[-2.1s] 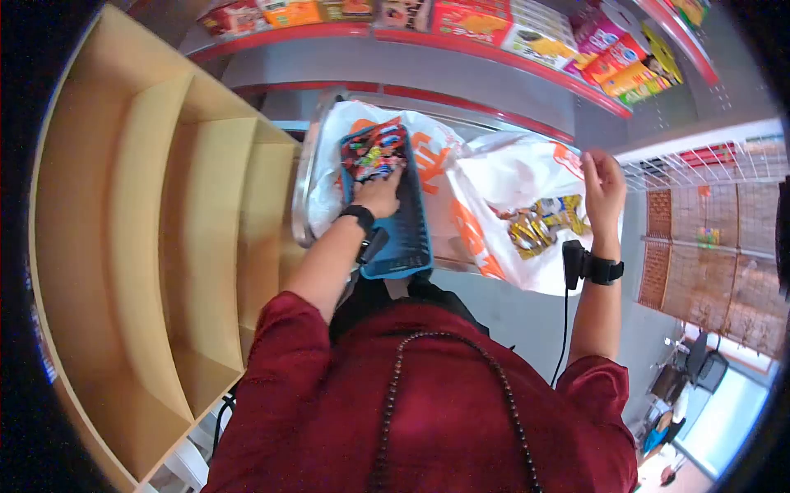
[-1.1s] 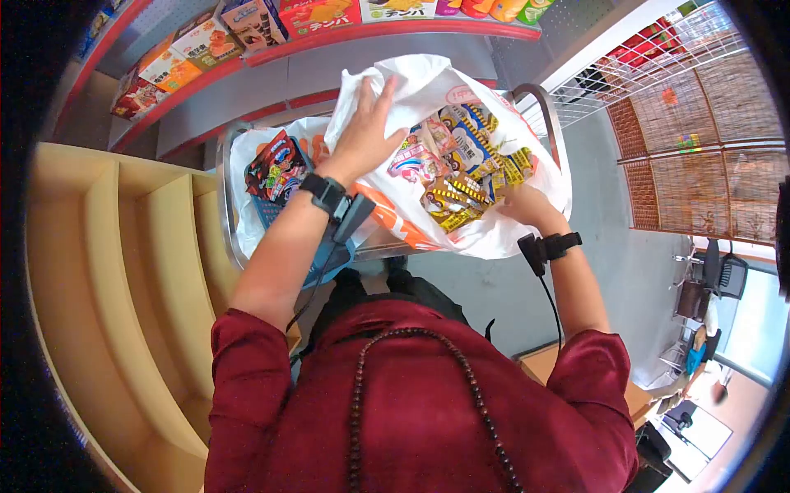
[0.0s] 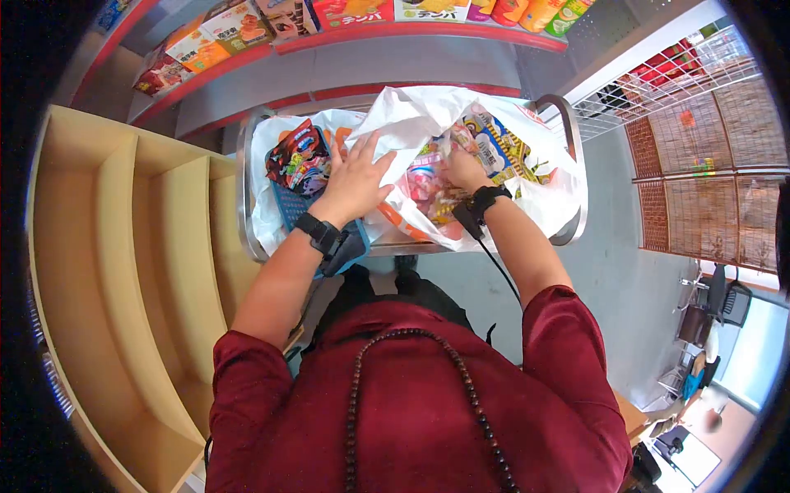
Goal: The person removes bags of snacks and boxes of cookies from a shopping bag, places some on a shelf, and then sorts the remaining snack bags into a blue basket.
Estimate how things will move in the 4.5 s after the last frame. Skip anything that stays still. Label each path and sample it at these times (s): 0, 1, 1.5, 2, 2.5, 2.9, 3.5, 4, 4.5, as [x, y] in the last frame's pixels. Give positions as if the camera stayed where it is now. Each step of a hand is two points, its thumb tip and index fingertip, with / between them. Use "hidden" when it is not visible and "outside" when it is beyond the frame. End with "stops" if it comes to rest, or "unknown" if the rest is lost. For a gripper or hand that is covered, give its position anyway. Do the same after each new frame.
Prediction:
bunch of red and black snack bags: [299, 159] [299, 159] [299, 159] [299, 159] [299, 159] [299, 159] [299, 159] [299, 168] [426, 140]
pink snack bag: [427, 176] [372, 209] [453, 139] [540, 105] [422, 179] [441, 162] stops
left hand: [387, 187]/[392, 152] [387, 215]/[369, 204] [343, 244]/[337, 242] [357, 271]/[357, 254] [356, 270]/[356, 255] [359, 272]/[359, 253] [325, 205]/[312, 188] [283, 165]/[285, 156] [393, 125]/[385, 113]
right hand: [439, 167]/[451, 164] [414, 207]/[417, 196] [482, 143]/[486, 134] [560, 112]/[566, 107] [453, 181]/[446, 161] [545, 104]/[560, 77] [518, 174]/[518, 166] [510, 212]/[507, 205] [506, 231]/[495, 223]

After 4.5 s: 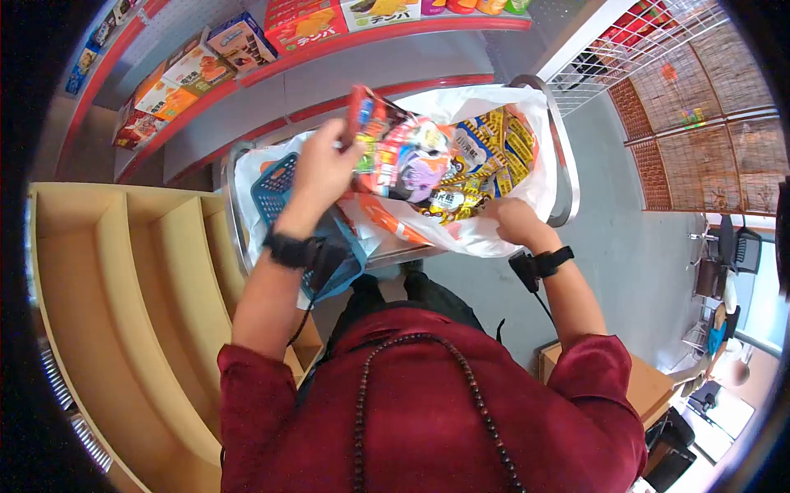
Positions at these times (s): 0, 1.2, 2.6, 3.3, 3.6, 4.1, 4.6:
white and orange shopping bag: [454, 173] [457, 169] [462, 170] [451, 173] [436, 178] stops
bunch of red and black snack bags: [397, 150] [369, 169] stops
blue and yellow raccoon snack bag: [470, 145] [470, 145] [470, 145] [464, 145] [402, 177] [250, 197] [279, 186]
left hand: [359, 144]/[350, 133] [433, 230]/[430, 208] [436, 204]/[436, 208] [382, 201]/[380, 184] [353, 197]/[339, 160] [254, 208]/[244, 196] [262, 193]/[258, 176]
right hand: [498, 224]/[486, 218] [489, 181]/[494, 180] [502, 188]/[507, 175] [489, 147]/[490, 137] [442, 151]/[444, 148] [355, 161]/[353, 150] [418, 179]/[417, 173]

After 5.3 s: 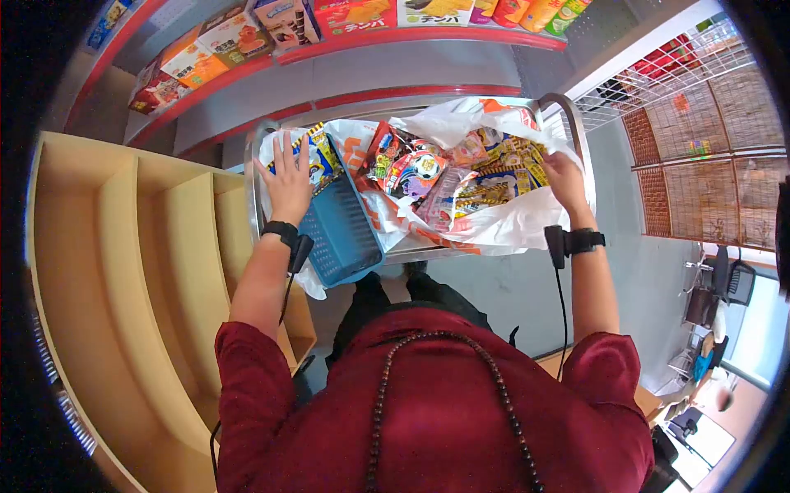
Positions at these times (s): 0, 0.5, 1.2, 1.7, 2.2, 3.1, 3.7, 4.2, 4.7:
blue and yellow raccoon snack bag: [314, 159] [312, 155] [293, 150] stops
blue and yellow raccoon snack bag: [518, 160] [506, 169] [301, 176] [298, 175] [312, 179] [310, 176] [312, 169] [301, 163] [301, 163]
blue and yellow raccoon snack bag: hidden hidden hidden hidden hidden [516, 183] [524, 165] [387, 172] [292, 183]
left hand: [306, 183]/[306, 137] [313, 179]/[300, 134] [302, 190]/[291, 177] [295, 191]/[282, 185] [295, 189]/[286, 185] [340, 212]/[337, 188] [322, 187]/[308, 159] [332, 174]/[341, 181] [286, 190]/[280, 180]
right hand: [544, 166]/[545, 159] [531, 183]/[534, 183] [331, 178]/[330, 155] [321, 168]/[323, 154] [338, 171]/[341, 150] [522, 195]/[535, 183] [540, 177]/[543, 167] [422, 168]/[422, 158] [320, 177]/[326, 168]

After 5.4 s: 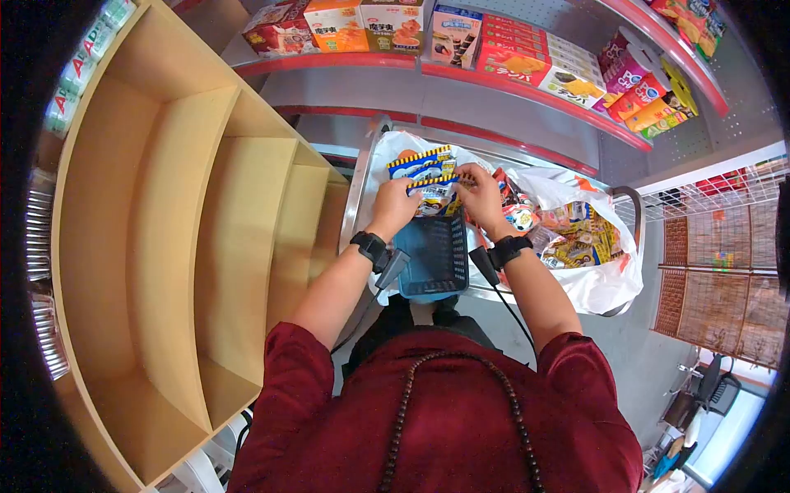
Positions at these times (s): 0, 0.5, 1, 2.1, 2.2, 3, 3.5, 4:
blue and yellow raccoon snack bag: hidden hidden hidden [588, 231] [583, 228] [603, 254] [459, 203] [421, 210]
left hand: [421, 195]/[413, 188] [419, 197]/[412, 194] [405, 196]/[397, 196] [434, 223]/[428, 220] [435, 225]/[431, 220] [496, 227]/[489, 220] [439, 203]/[435, 193] [405, 220]/[398, 209]
right hand: [455, 188]/[459, 171] [451, 189]/[448, 182] [446, 184]/[447, 180] [588, 224]/[592, 215] [587, 223]/[593, 214] [609, 249]/[608, 243] [490, 195]/[489, 187] [444, 199]/[440, 187]

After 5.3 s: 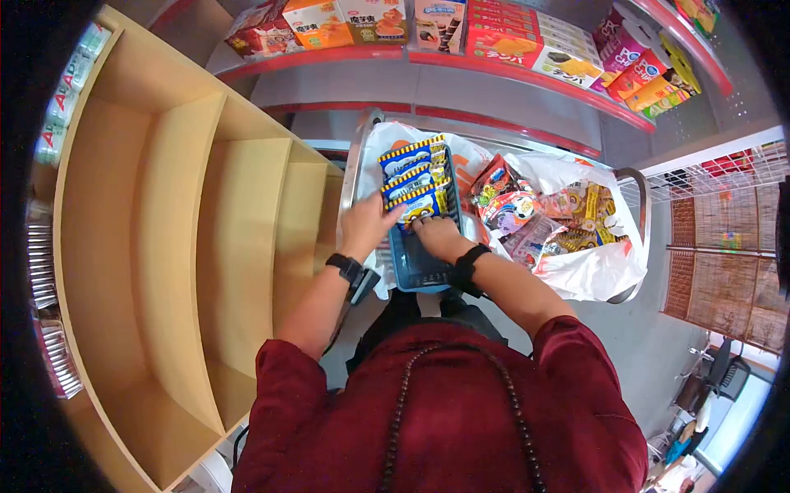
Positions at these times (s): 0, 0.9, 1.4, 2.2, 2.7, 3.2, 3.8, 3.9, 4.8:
blue and yellow raccoon snack bag: hidden hidden [590, 237] [574, 233] [437, 200] [412, 208] [433, 208] [431, 205] [422, 215]
left hand: [402, 209]/[384, 207] [428, 230]/[428, 210] [447, 232]/[443, 220] [497, 222]/[489, 213] [423, 211]/[416, 194] [395, 218]/[387, 205] [410, 220]/[403, 208] stops
right hand: [422, 234]/[422, 226] [555, 205]/[561, 193] [601, 239]/[605, 241] [600, 231]/[600, 220] [472, 205]/[470, 188] [434, 205]/[433, 193] [453, 209]/[453, 195] [452, 206]/[450, 191] [431, 243]/[428, 240]

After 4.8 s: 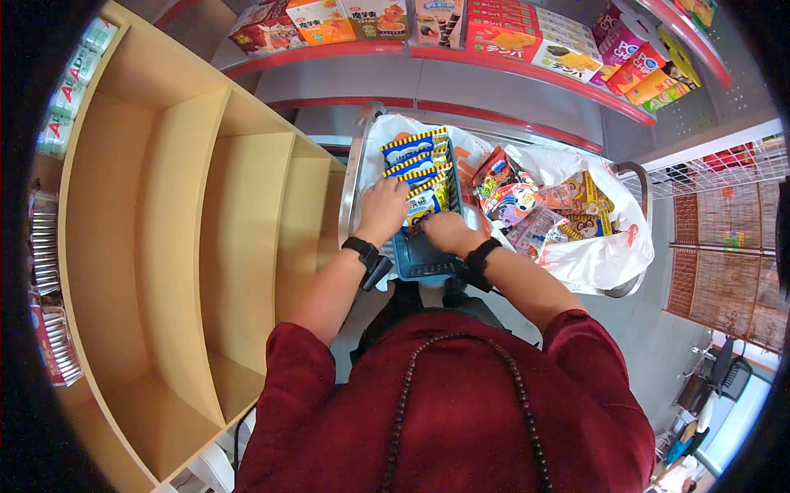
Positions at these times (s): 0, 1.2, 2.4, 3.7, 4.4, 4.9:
blue and yellow raccoon snack bag: [423, 206] [425, 204] [446, 192] [430, 191] stops
blue and yellow raccoon snack bag: hidden hidden [595, 229] [421, 211] [427, 209] [424, 217]
left hand: [408, 206]/[400, 194] [403, 204]/[384, 207] [457, 209]/[452, 196] [407, 215]/[395, 206] [425, 209]/[420, 204] [411, 196]/[411, 199]
right hand: [432, 234]/[429, 230] [495, 201]/[496, 192] [621, 239]/[613, 236] [445, 221]/[446, 204] [451, 214]/[447, 209] [441, 221]/[441, 221]

